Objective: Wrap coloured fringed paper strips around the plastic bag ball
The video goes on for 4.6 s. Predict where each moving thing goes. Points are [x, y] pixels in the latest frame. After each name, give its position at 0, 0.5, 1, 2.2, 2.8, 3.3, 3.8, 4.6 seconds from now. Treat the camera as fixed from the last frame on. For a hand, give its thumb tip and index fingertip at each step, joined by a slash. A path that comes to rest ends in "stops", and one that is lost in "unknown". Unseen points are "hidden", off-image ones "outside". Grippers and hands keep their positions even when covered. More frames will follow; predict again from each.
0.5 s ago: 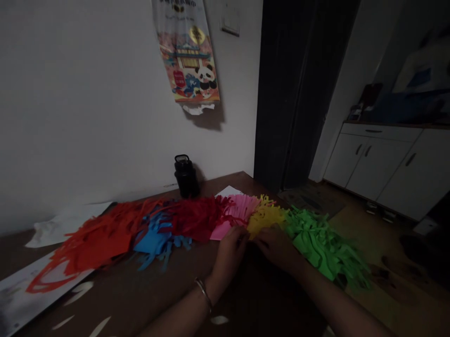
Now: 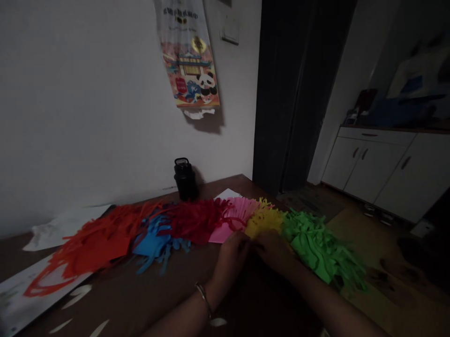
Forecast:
yellow fringed paper sheet: hidden [253, 233] [231, 240] outside hidden outside hidden outside
stack of yellow fringed paper: [264, 221] [265, 218] [261, 226] [286, 214] [271, 238] stops
left hand: [248, 243]/[251, 245] [240, 234]/[242, 237] [199, 233]/[198, 238] outside unknown
right hand: [255, 245]/[255, 250] [260, 239]/[261, 240] [269, 234]/[262, 232] [296, 206]/[294, 205] outside outside outside unknown

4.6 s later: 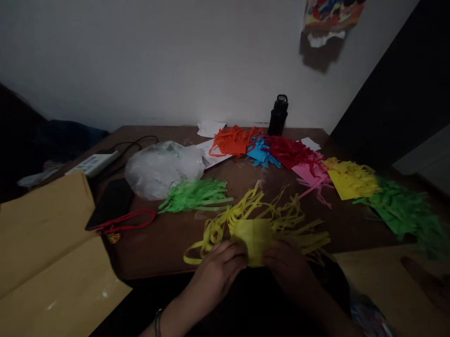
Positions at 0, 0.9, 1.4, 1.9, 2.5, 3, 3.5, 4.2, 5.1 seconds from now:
yellow fringed paper sheet: [255, 239] [251, 234] [256, 236] [249, 235] [246, 231] [253, 231] [249, 235] stops
left hand: [245, 265]/[251, 265] [249, 264]/[248, 262] [246, 255]/[247, 259] [236, 232]/[231, 242] [236, 227]/[230, 235] [244, 243]/[249, 237] [237, 249]/[245, 243] [232, 228]/[230, 234] [243, 240]/[243, 242]
right hand: [269, 259]/[261, 266] [267, 254]/[257, 257] [267, 248]/[261, 254] [261, 226]/[259, 228] [253, 236]/[254, 240] [259, 237]/[257, 243] [262, 243]/[255, 243] [266, 225]/[267, 231] [253, 238]/[248, 238]

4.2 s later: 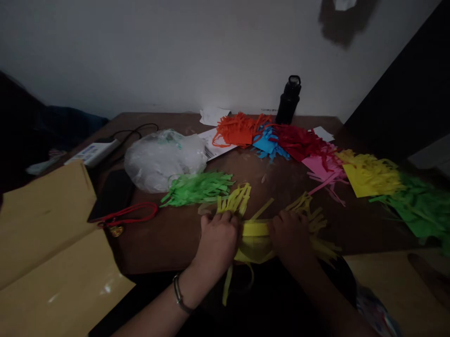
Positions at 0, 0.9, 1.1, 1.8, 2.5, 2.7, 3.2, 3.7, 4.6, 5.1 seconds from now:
yellow fringed paper sheet: [255, 229] [252, 231] [255, 234] [261, 233] [255, 232] [259, 231] [262, 230] [256, 233] [258, 209] [359, 165]
yellow fringed paper sheet: [255, 253] [255, 253] [255, 253] [255, 253] [255, 253] [255, 253] [255, 253] [255, 253] [271, 237] [276, 225]
left hand: [237, 225]/[235, 230] [249, 238]/[249, 240] [246, 240]/[247, 241] [247, 233]/[251, 232] [251, 234]/[251, 235] [250, 233]/[250, 235] [250, 229]/[250, 231] [252, 230]/[252, 233] [261, 252]/[271, 241] [257, 244]/[268, 229]
right hand: [273, 222]/[274, 228] [259, 237]/[254, 236] [268, 241]/[261, 243] [272, 229]/[268, 231] [262, 232]/[262, 238] [273, 232]/[270, 236] [274, 227]/[272, 232] [261, 231]/[261, 236] [277, 196]/[273, 199] [407, 145]/[397, 143]

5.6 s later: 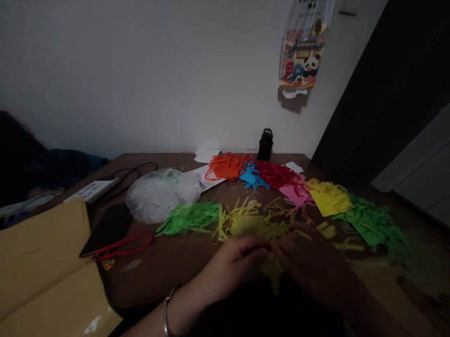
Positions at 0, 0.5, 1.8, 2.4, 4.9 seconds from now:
yellow fringed paper sheet: [273, 264] [228, 317] [213, 333] outside hidden
left hand: [267, 251]/[275, 252] [241, 296]/[241, 307] outside [229, 330]/[230, 336] unknown
right hand: [289, 259]/[272, 254] [251, 296]/[237, 294] [233, 317]/[225, 326] [236, 322]/[216, 322] unknown

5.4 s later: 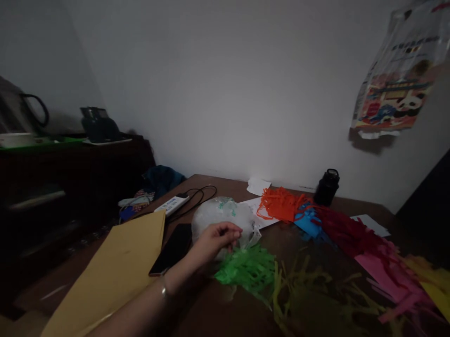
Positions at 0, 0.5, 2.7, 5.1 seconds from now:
yellow fringed paper sheet: [316, 307] [316, 307] [316, 307] [379, 253]
left hand: [242, 235]/[243, 236] [265, 334]/outside outside unknown

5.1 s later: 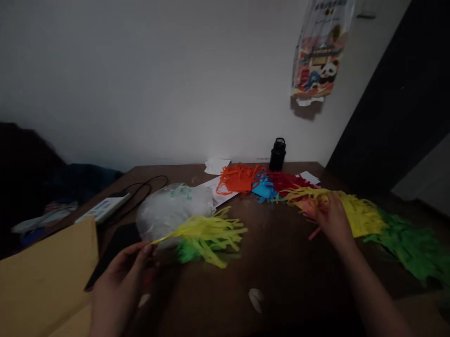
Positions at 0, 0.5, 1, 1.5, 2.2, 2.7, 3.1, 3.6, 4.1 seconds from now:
yellow fringed paper sheet: [309, 198] [308, 192] [276, 270] [275, 313] [271, 295] [293, 284] [265, 285] [259, 291] [259, 282]
right hand: [318, 211]/[324, 194] [319, 189]/[316, 177] [279, 266]/[271, 239] [277, 280]/[268, 279] [280, 293]/[268, 293] [313, 263]/[299, 261] [289, 312]/[271, 305] [279, 315]/[266, 313] [276, 271]/[273, 279]

